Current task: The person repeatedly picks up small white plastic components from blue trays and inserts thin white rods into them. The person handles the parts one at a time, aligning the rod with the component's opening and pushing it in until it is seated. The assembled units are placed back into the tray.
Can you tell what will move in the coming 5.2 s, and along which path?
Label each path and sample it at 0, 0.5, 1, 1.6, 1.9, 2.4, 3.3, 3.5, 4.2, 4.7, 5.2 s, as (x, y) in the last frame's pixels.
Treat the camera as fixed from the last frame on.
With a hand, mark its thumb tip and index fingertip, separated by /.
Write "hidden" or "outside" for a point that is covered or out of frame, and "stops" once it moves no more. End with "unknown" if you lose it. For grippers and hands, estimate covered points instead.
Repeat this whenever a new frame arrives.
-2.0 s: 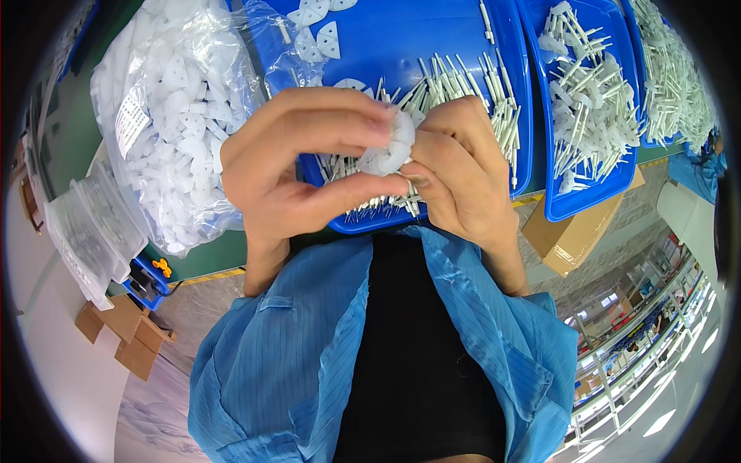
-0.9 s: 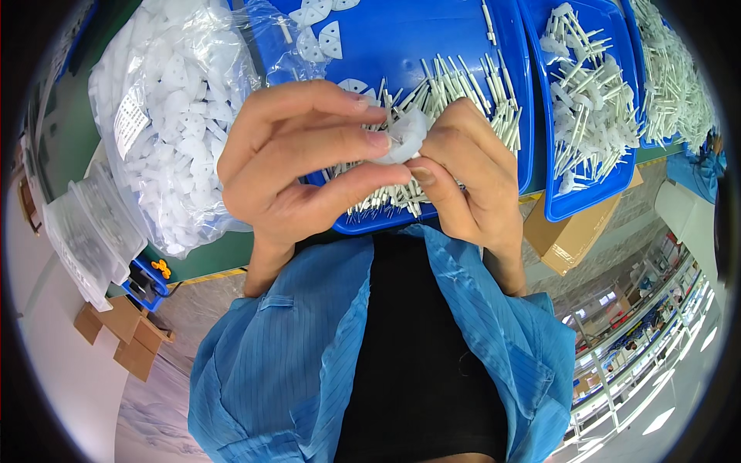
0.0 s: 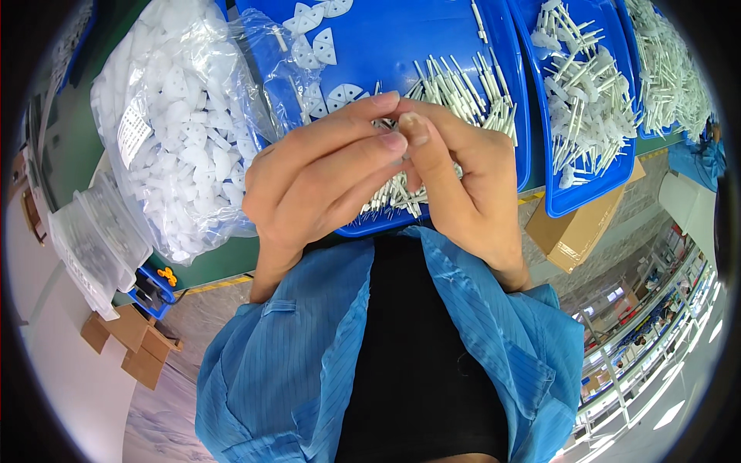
white plastic fan-shaped component: (382, 137) (357, 124) (349, 103) (366, 102) (368, 107) (361, 100) (364, 105) (342, 98) (370, 114) (369, 141) (385, 171)
thin white rod: hidden hidden (402, 148) (428, 143) (442, 141) (430, 143) (431, 148) (417, 131) (396, 131) (391, 147) (407, 173)
thin white rod: hidden (372, 153) (362, 149) (377, 160) (384, 165) (379, 129) (375, 138) (354, 146) (373, 161) (382, 205) hidden
left hand: (410, 165)/(386, 149) (346, 156)/(324, 112) (326, 122)/(321, 90) (371, 131)/(353, 110) (370, 134)/(349, 109) (354, 128)/(335, 105) (346, 124)/(334, 102) (315, 115)/(313, 93) (338, 131)/(327, 101) (367, 164)/(344, 127) (399, 198)/(366, 138)
right hand: (401, 128)/(390, 128) (487, 103)/(495, 100) (414, 162)/(429, 125) (389, 145)/(396, 118) (392, 151)/(399, 122) (381, 145)/(388, 115) (391, 140)/(384, 120) (411, 139)/(386, 120) (385, 155)/(394, 146) (390, 165)/(378, 176) (376, 180)/(388, 155)

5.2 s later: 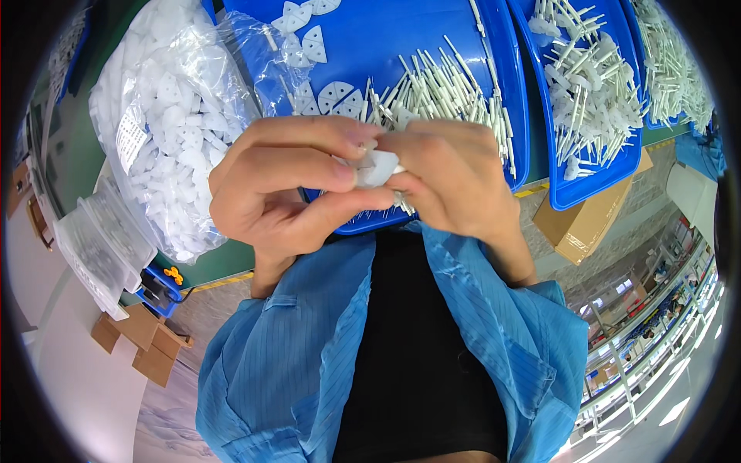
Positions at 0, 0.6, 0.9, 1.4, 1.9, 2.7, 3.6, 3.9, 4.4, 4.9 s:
white plastic fan-shaped component: (375, 168) (366, 151) (373, 164) (388, 154) (518, 137) hidden hidden hidden hidden hidden
thin white rod: hidden hidden hidden hidden hidden hidden (374, 139) (361, 111) (360, 119) (356, 121)
left hand: (390, 195)/(351, 136) (390, 175)/(356, 114) (397, 193)/(360, 125) (375, 171)/(359, 173) (400, 202)/(329, 168) (323, 115)/(330, 84) (318, 105)/(297, 62) (325, 101)/(303, 64) (329, 112)/(305, 91) (338, 122)/(313, 100)
right hand: (368, 177)/(379, 151) (385, 166)/(381, 135) (388, 183)/(380, 138) (381, 161)/(364, 130) (583, 147)/(554, 96) (462, 93)/(466, 89) (357, 164)/(359, 124) (352, 137)/(372, 124) (350, 146)/(369, 135) (369, 144)/(368, 133)

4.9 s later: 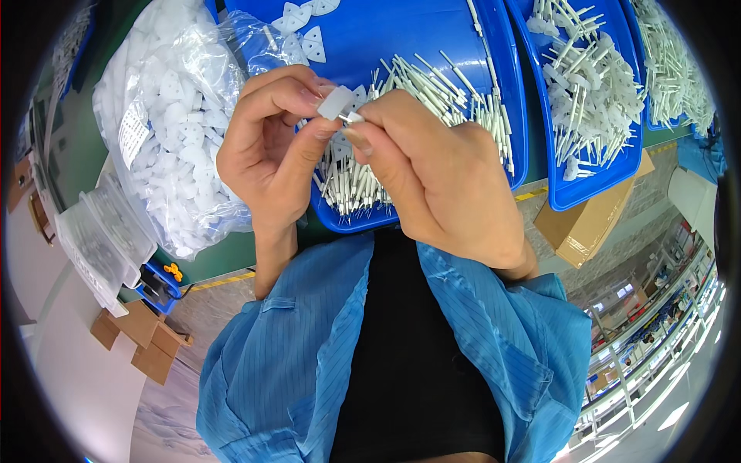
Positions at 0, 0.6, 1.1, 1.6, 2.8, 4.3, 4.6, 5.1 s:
white plastic fan-shaped component: (336, 103) (340, 135) (360, 113) (365, 110) (331, 88) (348, 103) (355, 106) (362, 116)
thin white rod: (353, 118) (354, 148) hidden hidden (338, 157) hidden hidden hidden
thin white rod: hidden hidden hidden hidden (370, 121) (376, 145) (381, 141) (383, 153)
left hand: (335, 119)/(310, 97) (330, 136)/(317, 129) (380, 141)/(342, 104) (379, 143)/(372, 145) (305, 111)/(303, 78) (336, 139)/(307, 102) (323, 127)/(307, 96) (348, 163)/(325, 113)
right hand: (365, 140)/(365, 130) (337, 166)/(359, 157) (377, 148)/(377, 129) (372, 129)/(372, 140) (376, 138)/(370, 119) (351, 166)/(362, 132) (361, 162)/(371, 138) (353, 157)/(367, 131)

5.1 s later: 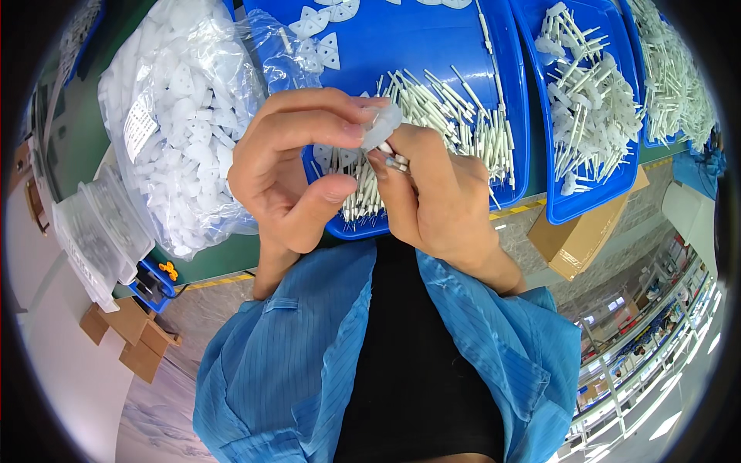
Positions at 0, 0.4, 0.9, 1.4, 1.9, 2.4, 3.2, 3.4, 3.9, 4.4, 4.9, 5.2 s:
white plastic fan-shaped component: (381, 126) (389, 128) (389, 122) (358, 113) (362, 114) (367, 111) (386, 115) (371, 116) (373, 131) (402, 160) (423, 150) (424, 156)
thin white rod: hidden hidden hidden (357, 180) (369, 185) (378, 173) (375, 185) (374, 189) (373, 197) hidden hidden hidden
thin white rod: (396, 163) (402, 166) (417, 178) (395, 146) (396, 143) (399, 141) (397, 137) (390, 135) (390, 143) hidden hidden hidden
left hand: (365, 171)/(345, 121) (380, 166)/(369, 119) (367, 150)/(358, 108) (327, 133)/(324, 97) (337, 141)/(335, 101) (339, 134)/(335, 99) (372, 146)/(350, 107) (376, 146)/(349, 108) (369, 161)/(344, 122) (405, 201)/(372, 145) (407, 181)/(394, 166) (408, 180)/(396, 154)
right hand: (366, 166)/(383, 141) (386, 159)/(396, 148) (394, 179)/(392, 136) (390, 163)/(390, 143) (382, 153)/(397, 136) (391, 149)/(394, 138) (392, 153)/(395, 136) (388, 155)/(390, 140) (382, 165)/(379, 148) (381, 182)/(400, 160) (407, 173)/(414, 161) (460, 118)/(463, 120)

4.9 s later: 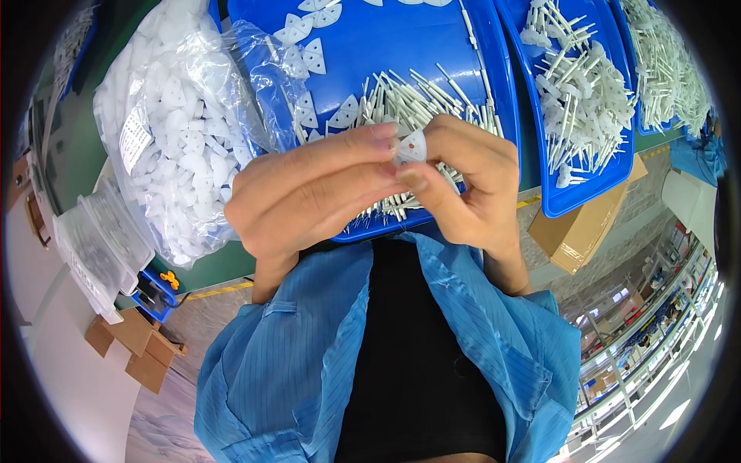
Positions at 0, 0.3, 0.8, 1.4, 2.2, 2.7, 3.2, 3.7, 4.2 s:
white plastic fan-shaped component: (410, 148) (411, 154) (357, 103) (352, 100) (365, 128) (368, 132) (364, 143) (364, 137) (389, 176)
thin white rod: hidden hidden (365, 163) (362, 164) (374, 167) (382, 169) (374, 211) (379, 196) hidden
thin white rod: hidden hidden (497, 103) (396, 121) (392, 138) (390, 140) (386, 148) (382, 147) (403, 183)
left hand: (396, 181)/(380, 166) (397, 180)/(383, 154) (334, 121)/(329, 91) (325, 123)/(321, 91) (362, 143)/(346, 115) (364, 148)/(343, 120) (360, 164)/(337, 133) (363, 173)/(338, 132) (389, 204)/(355, 153)
right hand: (394, 172)/(401, 160) (448, 115)/(451, 117) (460, 102)/(472, 84) (391, 141)/(398, 132) (392, 155)/(397, 146) (383, 158)/(393, 140) (390, 162)/(376, 165) (375, 162)/(383, 141) (367, 185)/(395, 159)

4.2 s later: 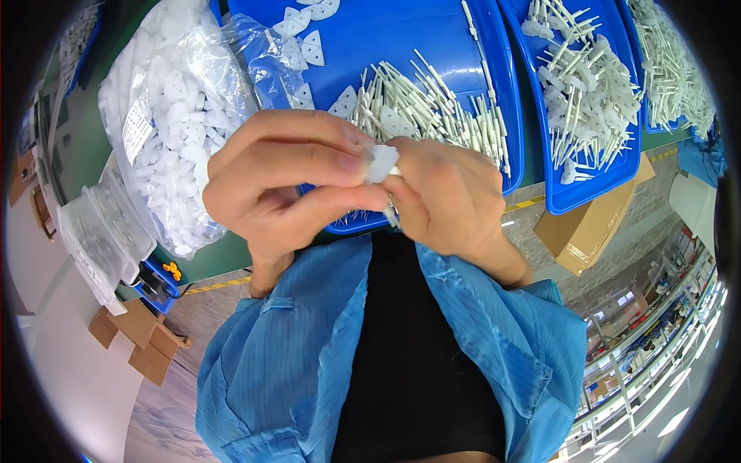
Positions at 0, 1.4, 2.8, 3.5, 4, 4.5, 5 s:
white plastic fan-shaped component: (397, 123) (397, 123) (357, 118) (360, 94) (355, 94) (356, 101) (354, 105)
thin white rod: hidden hidden (407, 142) (401, 118) (372, 122) (405, 146) (376, 120)
left hand: (381, 193)/(345, 140) (381, 127)/(382, 100) (345, 126)/(342, 76) (345, 104)/(333, 68) (343, 116)/(324, 80) (350, 124)/(330, 100) (351, 127)/(329, 100)
right hand: (360, 173)/(387, 146) (617, 100)/(622, 79) (365, 148)/(370, 116) (372, 130)/(381, 105) (369, 142)/(384, 134) (378, 150)/(386, 141) (378, 137)/(375, 131)

